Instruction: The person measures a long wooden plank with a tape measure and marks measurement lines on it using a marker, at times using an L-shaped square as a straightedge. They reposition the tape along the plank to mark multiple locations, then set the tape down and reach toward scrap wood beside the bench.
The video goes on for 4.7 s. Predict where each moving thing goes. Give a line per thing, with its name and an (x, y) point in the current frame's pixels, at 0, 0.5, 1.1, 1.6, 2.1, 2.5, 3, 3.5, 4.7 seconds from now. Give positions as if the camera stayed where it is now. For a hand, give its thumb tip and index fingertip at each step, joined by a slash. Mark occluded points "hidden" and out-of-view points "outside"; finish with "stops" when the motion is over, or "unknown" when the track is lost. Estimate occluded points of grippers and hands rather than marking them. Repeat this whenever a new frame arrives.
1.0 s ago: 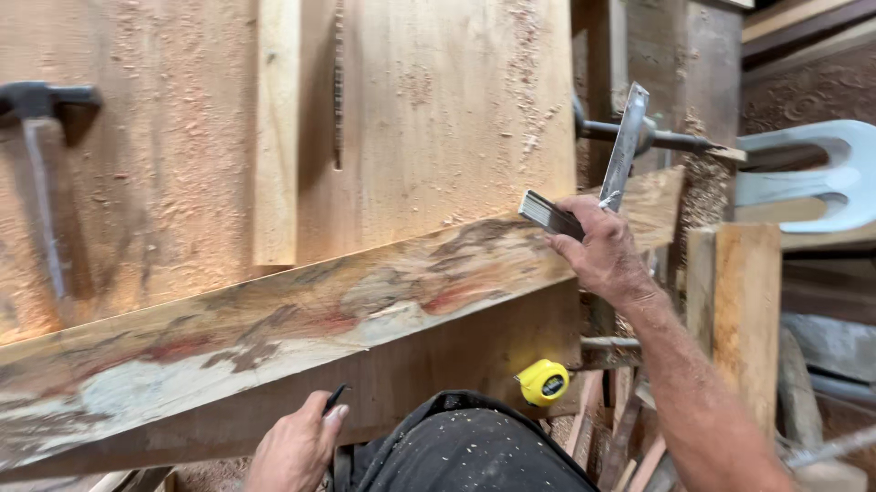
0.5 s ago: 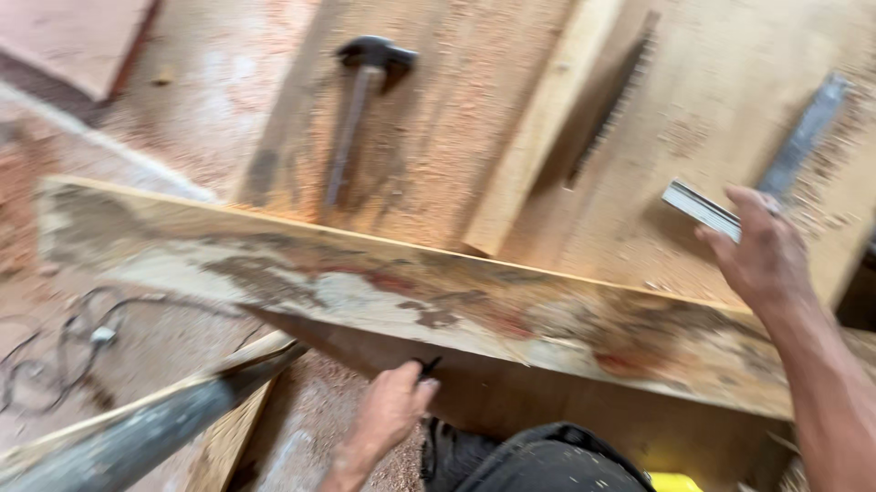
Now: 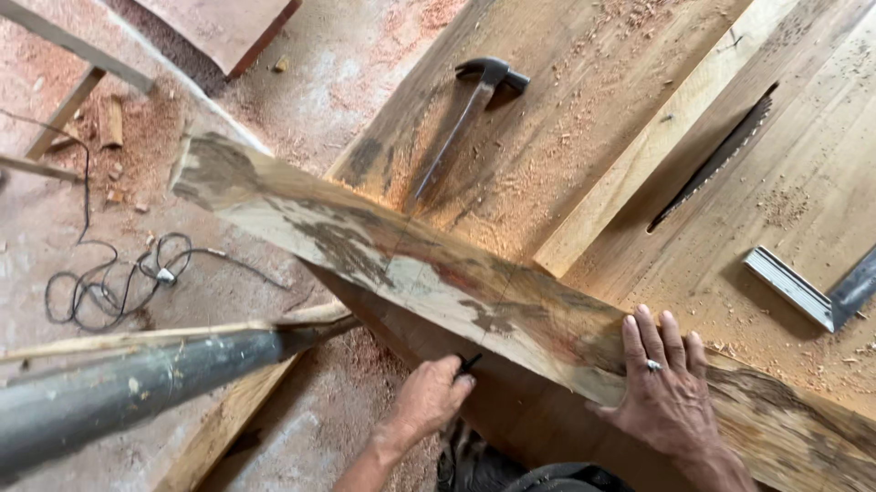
long wooden plank: (527, 317) (527, 317) (527, 317) (527, 317) (527, 317) (527, 317) (527, 317) (527, 317) (623, 357)
black marker pen: (468, 365) (437, 421) (491, 431) outside outside outside (456, 392) (457, 339) (556, 331)
left hand: (466, 381)/(457, 391) (440, 434)/(436, 444) (492, 443)/(487, 436) outside outside outside (470, 399)/(470, 388) (471, 344)/(466, 328) (541, 347)/(546, 313)
right hand: (588, 415)/(627, 313) (645, 429)/(683, 333) (683, 447)/(730, 363) outside outside outside outside/(701, 470) outside/(609, 489) (651, 403)/(704, 358)

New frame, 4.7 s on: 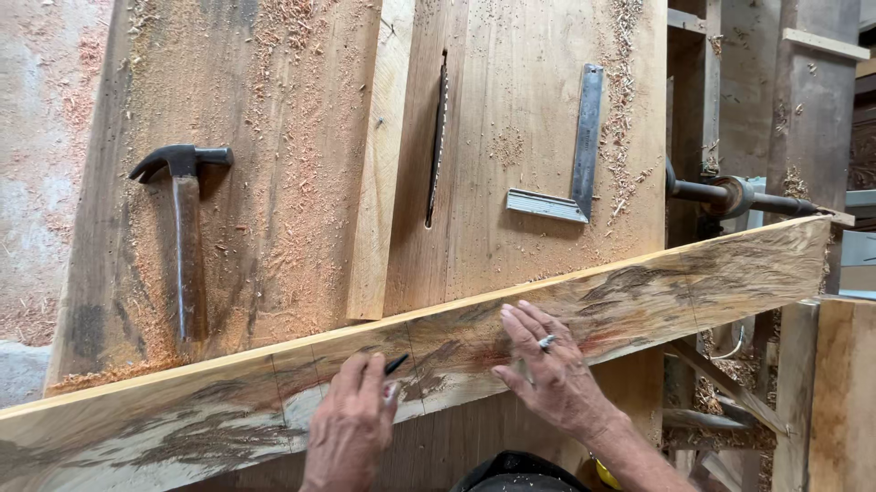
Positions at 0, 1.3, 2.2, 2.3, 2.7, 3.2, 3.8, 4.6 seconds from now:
long wooden plank: (452, 355) (443, 358) (435, 372) (438, 380) (449, 378) (449, 378) (442, 377) (450, 371)
black marker pen: (393, 366) (438, 443) stops
claw hammer: (188, 232) (188, 232) (299, 336) (328, 349) (351, 365) (372, 318) (359, 354) (367, 198)
left hand: (389, 390)/(377, 354) (210, 288)/(173, 299) (299, 382)/(295, 348) (325, 400)/(321, 365) (354, 412)/(344, 386) (383, 334)/(369, 350) outside (431, 248)/(401, 305)
right hand: (497, 371)/(506, 312) (513, 310)/(537, 266) (421, 347)/(439, 323) (423, 348)/(439, 326) (422, 346)/(441, 328) (422, 345)/(441, 333) (425, 343)/(442, 330) (433, 334)/(442, 312)

